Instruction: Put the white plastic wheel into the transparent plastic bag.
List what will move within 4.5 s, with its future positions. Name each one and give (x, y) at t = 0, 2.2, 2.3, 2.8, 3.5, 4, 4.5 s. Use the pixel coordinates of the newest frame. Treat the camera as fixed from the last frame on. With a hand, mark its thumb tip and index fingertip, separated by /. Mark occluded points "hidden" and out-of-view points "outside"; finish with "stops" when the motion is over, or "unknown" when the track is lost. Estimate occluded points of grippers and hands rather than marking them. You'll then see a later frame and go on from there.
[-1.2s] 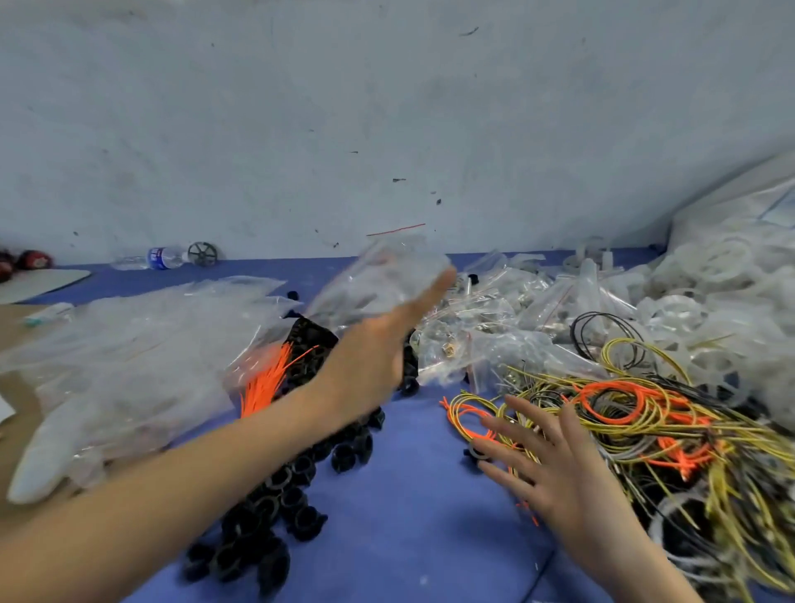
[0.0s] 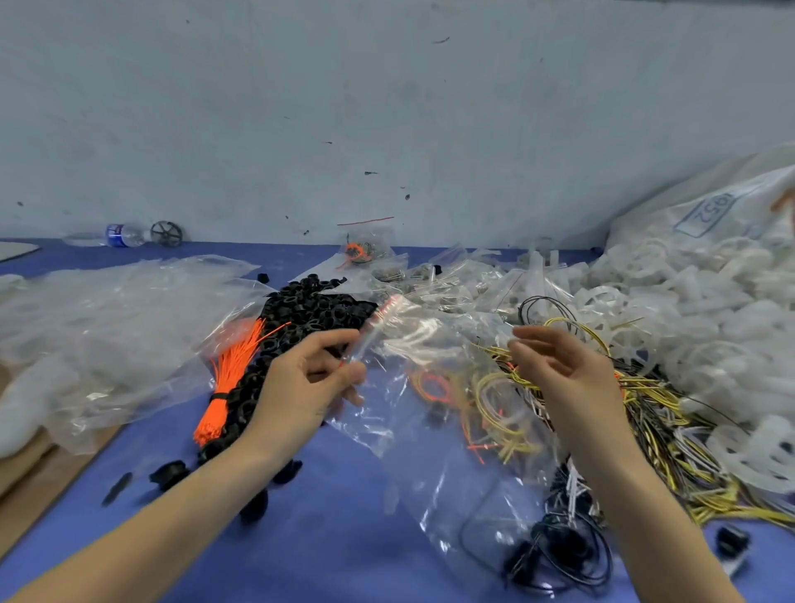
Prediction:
transparent zip bag: (441, 429) (414, 369) (419, 366) (423, 382) stops
black plastic cap: hidden (429, 395) (441, 395) (422, 420) stops
yellow, black and orange wire bundle: (548, 366) (548, 366) (548, 366) (535, 363) (579, 324) (561, 344) (556, 334)
left hand: (366, 365)/(360, 333) (407, 425)/(423, 377) (407, 427)/(426, 372) (407, 432)/(424, 376) (410, 429)/(426, 373) stops
right hand: (509, 348)/(510, 334) (434, 380)/(427, 392) (441, 392)/(434, 403) (548, 344)/(541, 332) (576, 304)/(582, 290) (531, 355)/(478, 323) (549, 331)/(540, 297)

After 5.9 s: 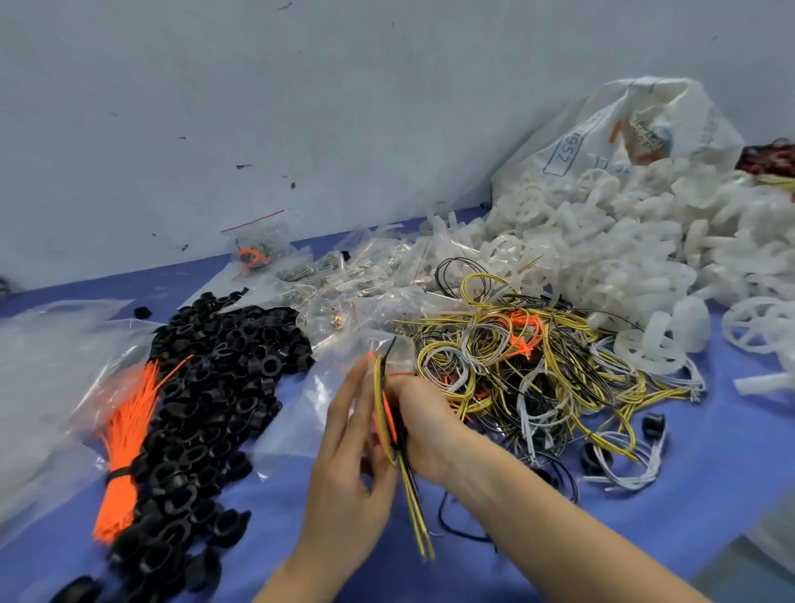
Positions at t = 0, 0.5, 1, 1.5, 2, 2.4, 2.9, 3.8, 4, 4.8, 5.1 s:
transparent zip bag: (335, 392) (396, 385) (380, 386) (382, 391) (384, 389) (375, 384) (399, 395) (390, 397) (392, 399) (402, 405) (403, 401)
yellow, black and orange wire bundle: (391, 429) (397, 413) (404, 397) stops
white wire coil: (443, 366) (443, 366) (443, 366) (455, 360) (468, 292) (386, 400) (410, 406) stops
left hand: (380, 442)/(374, 367) (412, 466)/(432, 397) (366, 430)/(348, 363) (367, 437)/(350, 367) (371, 435)/(355, 365) (377, 449)/(385, 379) (384, 449)/(400, 381) (382, 447)/(383, 375) (380, 447)/(381, 374) (382, 450)/(385, 377) (385, 448)/(388, 377)
right hand: (373, 405)/(368, 408) (418, 408)/(392, 405) (469, 306)/(461, 313) (458, 357)/(470, 351) (483, 290)/(470, 294) (417, 407)/(379, 405) (523, 289)/(504, 287) (614, 282)/(631, 283) (665, 261)/(679, 263) (686, 318)/(670, 327) (691, 308)/(678, 317)

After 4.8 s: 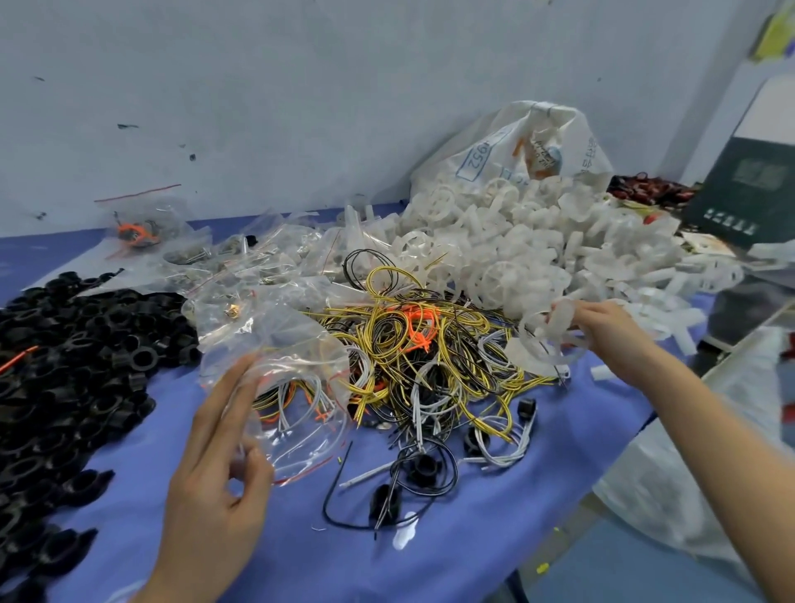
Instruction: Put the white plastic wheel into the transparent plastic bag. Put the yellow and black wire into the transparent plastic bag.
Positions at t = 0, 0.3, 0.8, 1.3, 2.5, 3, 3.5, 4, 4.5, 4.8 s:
transparent zip bag: (283, 398) (286, 394) (298, 397) (256, 371) (266, 360) (266, 383) (270, 382) stops
white plastic wheels: (547, 338) (549, 339) (545, 311) (315, 409) (271, 406) stops
small bag of metal hardware: hidden hidden hidden hidden hidden hidden (292, 299) (268, 225) (306, 272) (334, 258)
left hand: (259, 447)/(263, 369) (263, 445)/(268, 368) (271, 442)/(279, 373) (261, 441)/(270, 365) (237, 429)/(217, 360) (240, 434)/(220, 359) (245, 434)/(224, 361) (242, 435)/(223, 362) (240, 437)/(227, 363) (241, 433)/(230, 362)
right hand: (558, 315)/(545, 323) (561, 306)/(550, 313) (543, 266)/(535, 289) (310, 370)/(293, 399) (229, 426)/(232, 412) (307, 292)/(307, 264) (307, 297)/(303, 299) (289, 202)/(279, 209) (313, 223)/(320, 237) (354, 215)/(331, 212)

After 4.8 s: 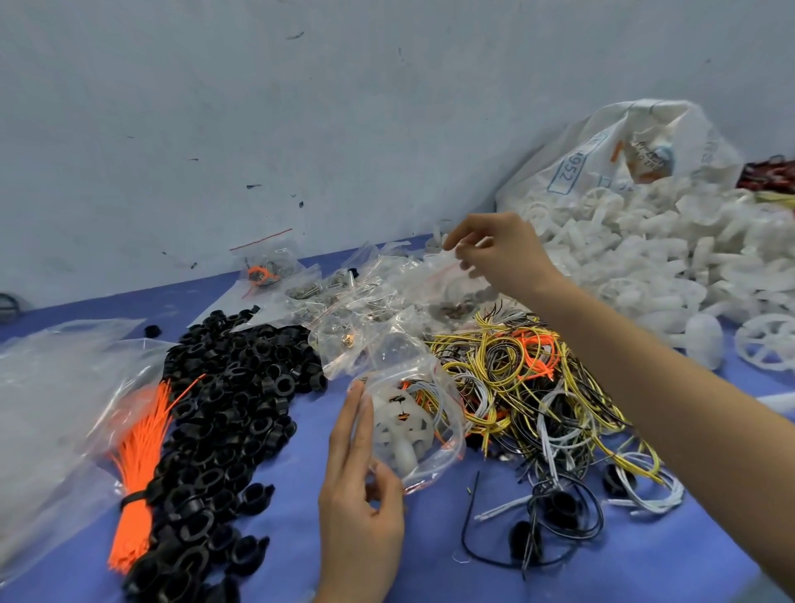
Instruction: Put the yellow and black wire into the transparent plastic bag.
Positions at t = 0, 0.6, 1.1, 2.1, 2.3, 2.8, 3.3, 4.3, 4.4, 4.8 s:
transparent zip bag: (407, 413) (409, 411) (409, 412) (422, 399) (427, 396) (433, 402) (445, 429) (442, 455) (442, 455) (470, 467)
black plastic cap: hidden hidden hidden hidden hidden hidden (459, 549) (454, 586) (453, 588) outside
yellow, black and orange wire bundle: (424, 403) (424, 403) (424, 403) hidden hidden hidden (449, 543) (436, 579) (435, 580) (454, 599)
white plastic wheels: (399, 430) (399, 430) (399, 430) hidden hidden (425, 406) (441, 477) (431, 494) (432, 496) (447, 508)
small bag of metal hardware: (450, 290) (494, 348) (543, 215) (398, 367) (399, 379) (418, 382) hidden hidden hidden hidden
left hand: (379, 458)/(372, 392) (386, 460)/(374, 392) (381, 462)/(372, 392) (422, 479)/(439, 405) (440, 473)/(432, 404) (444, 500)/(427, 505) (336, 353)/(343, 350) (376, 344)/(353, 355) (364, 337)/(360, 344) (386, 345)/(447, 295)
right hand: (468, 247)/(446, 246) (486, 384)/(491, 326) (549, 225)/(554, 204) (419, 386)/(412, 380) (403, 404)/(393, 409) (512, 359)/(475, 351) (496, 314)/(510, 304) (520, 322)/(521, 318) (523, 324)/(522, 317) (471, 368)/(439, 319)

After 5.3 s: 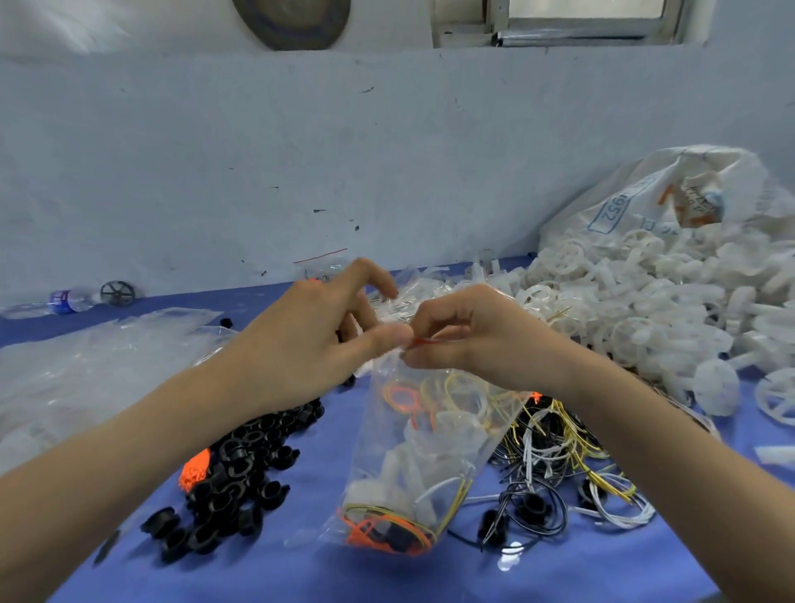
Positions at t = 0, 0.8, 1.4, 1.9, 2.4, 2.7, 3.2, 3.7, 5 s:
transparent zip bag: (422, 441) (419, 442) (422, 451) (430, 459) (414, 449) (400, 434) (342, 437) (483, 380) (571, 337)
black plastic cap: (400, 536) (400, 537) (398, 542) (391, 549) (385, 544) (384, 533) (334, 505) hidden hidden
yellow, black and orange wire bundle: (391, 527) (391, 527) (390, 530) (389, 537) (385, 532) (379, 525) (317, 507) (472, 428) (523, 329)
white plastic wheels: (412, 475) (411, 480) (413, 485) (424, 484) (415, 478) (395, 478) (330, 457) (466, 387) hidden
left hand: (416, 319)/(401, 311) (405, 348)/(390, 370) (420, 365)/(410, 382) (421, 369)/(411, 389) (381, 358)/(373, 370) (348, 345)/(343, 362) (368, 330)/(366, 338) (361, 369)/(363, 384) (338, 439)/(380, 419)
right hand: (403, 358)/(406, 357) (416, 355)/(418, 355) (424, 369)/(429, 372) (431, 377)/(464, 388) (458, 373)/(493, 386) (511, 360)/(543, 375) (362, 506)/(383, 399) (504, 360)/(478, 353) (490, 366)/(434, 363)

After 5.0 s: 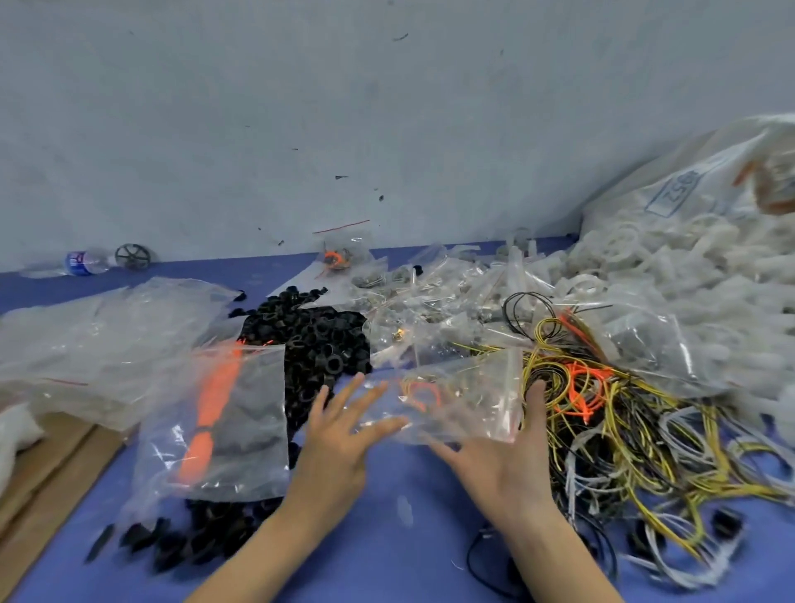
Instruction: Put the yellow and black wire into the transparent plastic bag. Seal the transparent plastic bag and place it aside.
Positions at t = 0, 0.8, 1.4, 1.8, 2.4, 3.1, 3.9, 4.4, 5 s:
transparent zip bag: (447, 398) (398, 442) (415, 435) (386, 453) (387, 461) (393, 439) (368, 430) (365, 404) (364, 384)
transparent zip bag: (217, 423) (188, 435) stops
black plastic cap: hidden hidden (318, 413) (402, 466) (422, 496) (403, 479) (372, 491) (373, 469) hidden
yellow and black wire coil: (547, 379) (547, 379) (547, 379) (547, 379) (547, 379) (547, 379) (545, 390) (537, 331) (558, 372)
left hand: (351, 442)/(398, 424) (315, 437)/(319, 377) (326, 409)/(328, 392) (412, 474)/(399, 446) (412, 486)/(425, 479) (416, 474)/(396, 476) (403, 465)/(367, 484) (410, 473)/(385, 457) (370, 449)/(376, 460)
right hand: (533, 378)/(463, 366) (456, 400)/(476, 445) (463, 407)/(472, 363) (413, 433)/(402, 397) (436, 440)/(424, 386) (452, 436)/(433, 405) (542, 367)/(517, 364) (539, 330)/(549, 323) (549, 359)/(532, 347)

